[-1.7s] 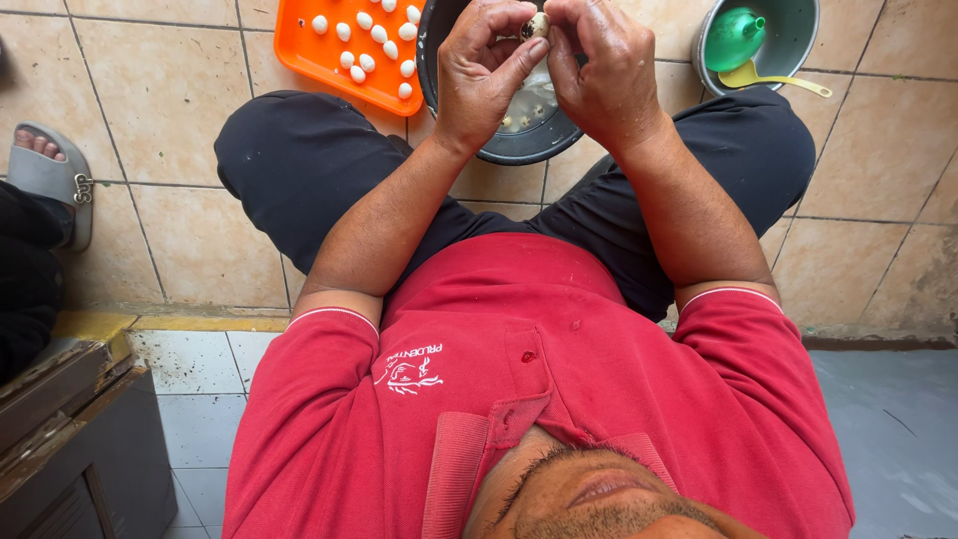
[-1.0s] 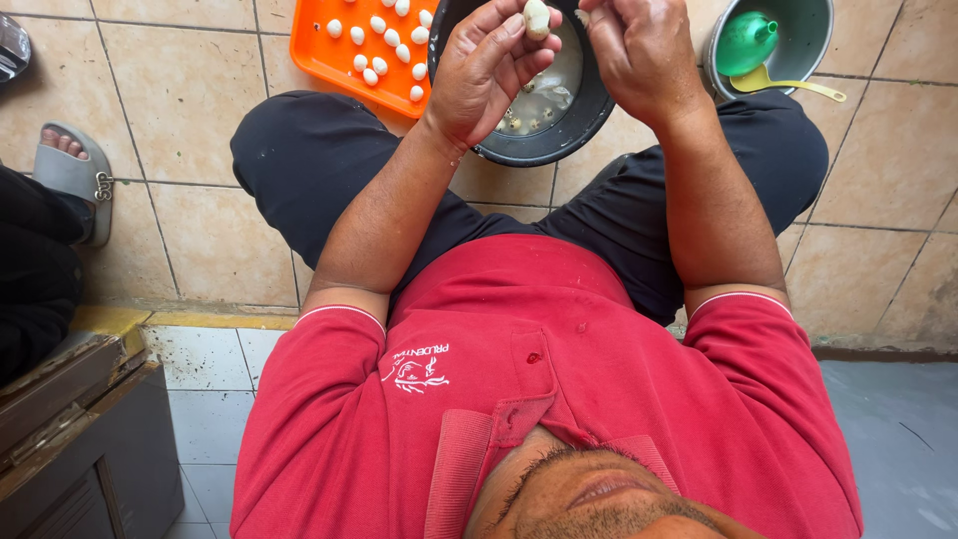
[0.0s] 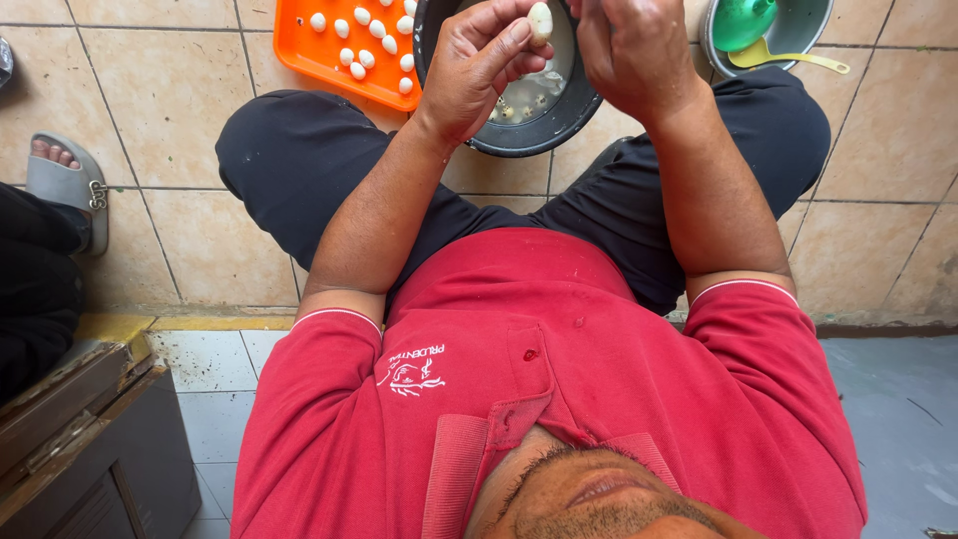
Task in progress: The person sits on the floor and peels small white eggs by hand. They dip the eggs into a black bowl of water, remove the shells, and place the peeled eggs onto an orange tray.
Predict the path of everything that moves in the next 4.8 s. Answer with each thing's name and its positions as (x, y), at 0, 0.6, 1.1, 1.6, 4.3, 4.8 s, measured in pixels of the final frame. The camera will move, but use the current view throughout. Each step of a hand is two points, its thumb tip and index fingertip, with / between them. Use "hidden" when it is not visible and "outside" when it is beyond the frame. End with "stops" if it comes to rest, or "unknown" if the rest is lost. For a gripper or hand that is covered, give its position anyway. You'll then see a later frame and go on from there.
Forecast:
left hand: (521, 28)/(541, 11) (532, 35)/(544, 16) (537, 40)/(548, 23) (519, 23)/outside (540, 39)/(541, 32) (534, 33)/(546, 21)

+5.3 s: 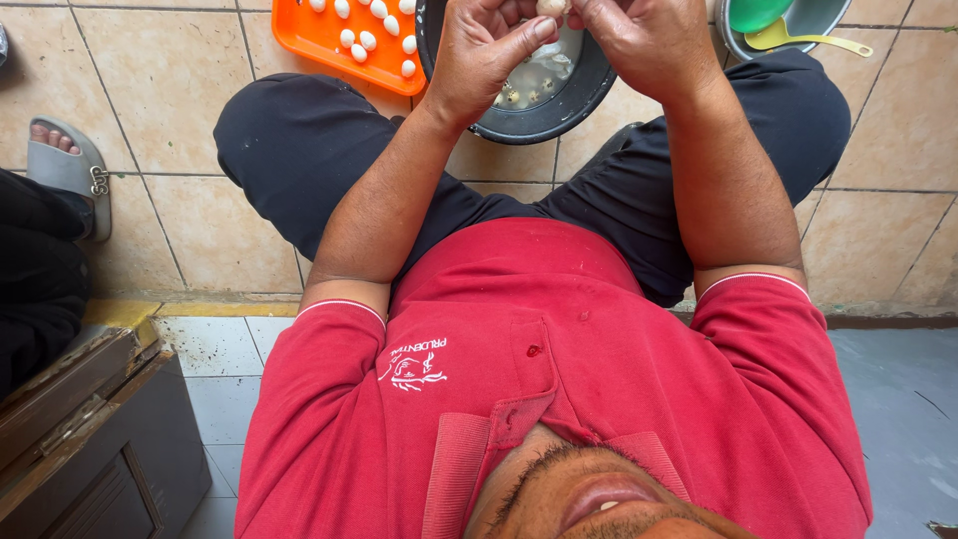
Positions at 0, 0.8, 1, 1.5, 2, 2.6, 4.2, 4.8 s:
small white quail egg: (552, 6) outside outside (545, 2) (555, 9) outside outside (539, 6)
left hand: (550, 27)/(553, 6) outside outside (548, 29)/outside (557, 36)/outside outside (529, 3)/outside (545, 19)/(531, 0)
right hand: outside/(574, 13) outside outside outside outside/(573, 8) outside unknown

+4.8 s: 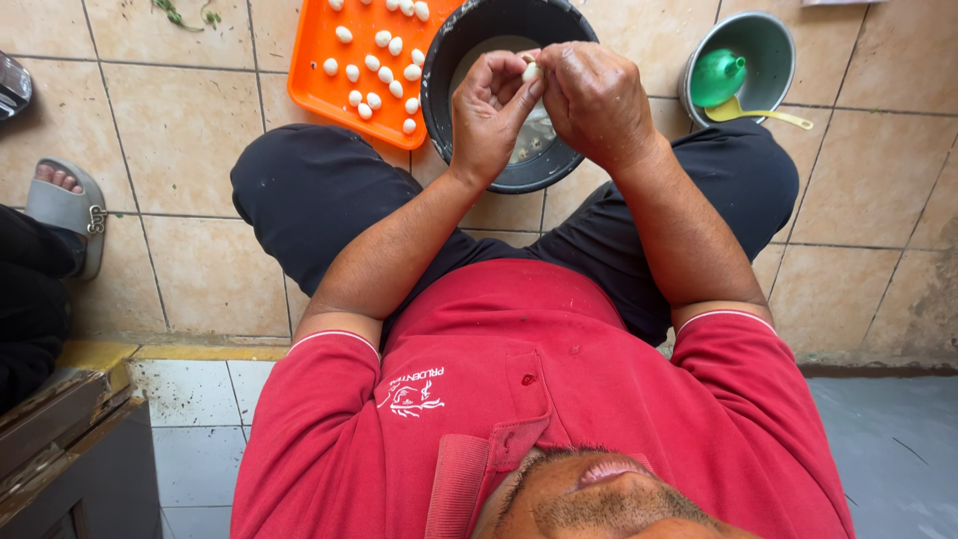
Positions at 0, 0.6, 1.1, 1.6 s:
small white quail egg: (531, 72) (545, 60) (519, 56) hidden
left hand: (536, 83)/(524, 68) (553, 60)/(557, 34) (503, 53)/(515, 48) unknown
right hand: (544, 68)/(546, 63) (562, 60)/(566, 52) (579, 40)/(571, 43) (657, 101)/(661, 85)

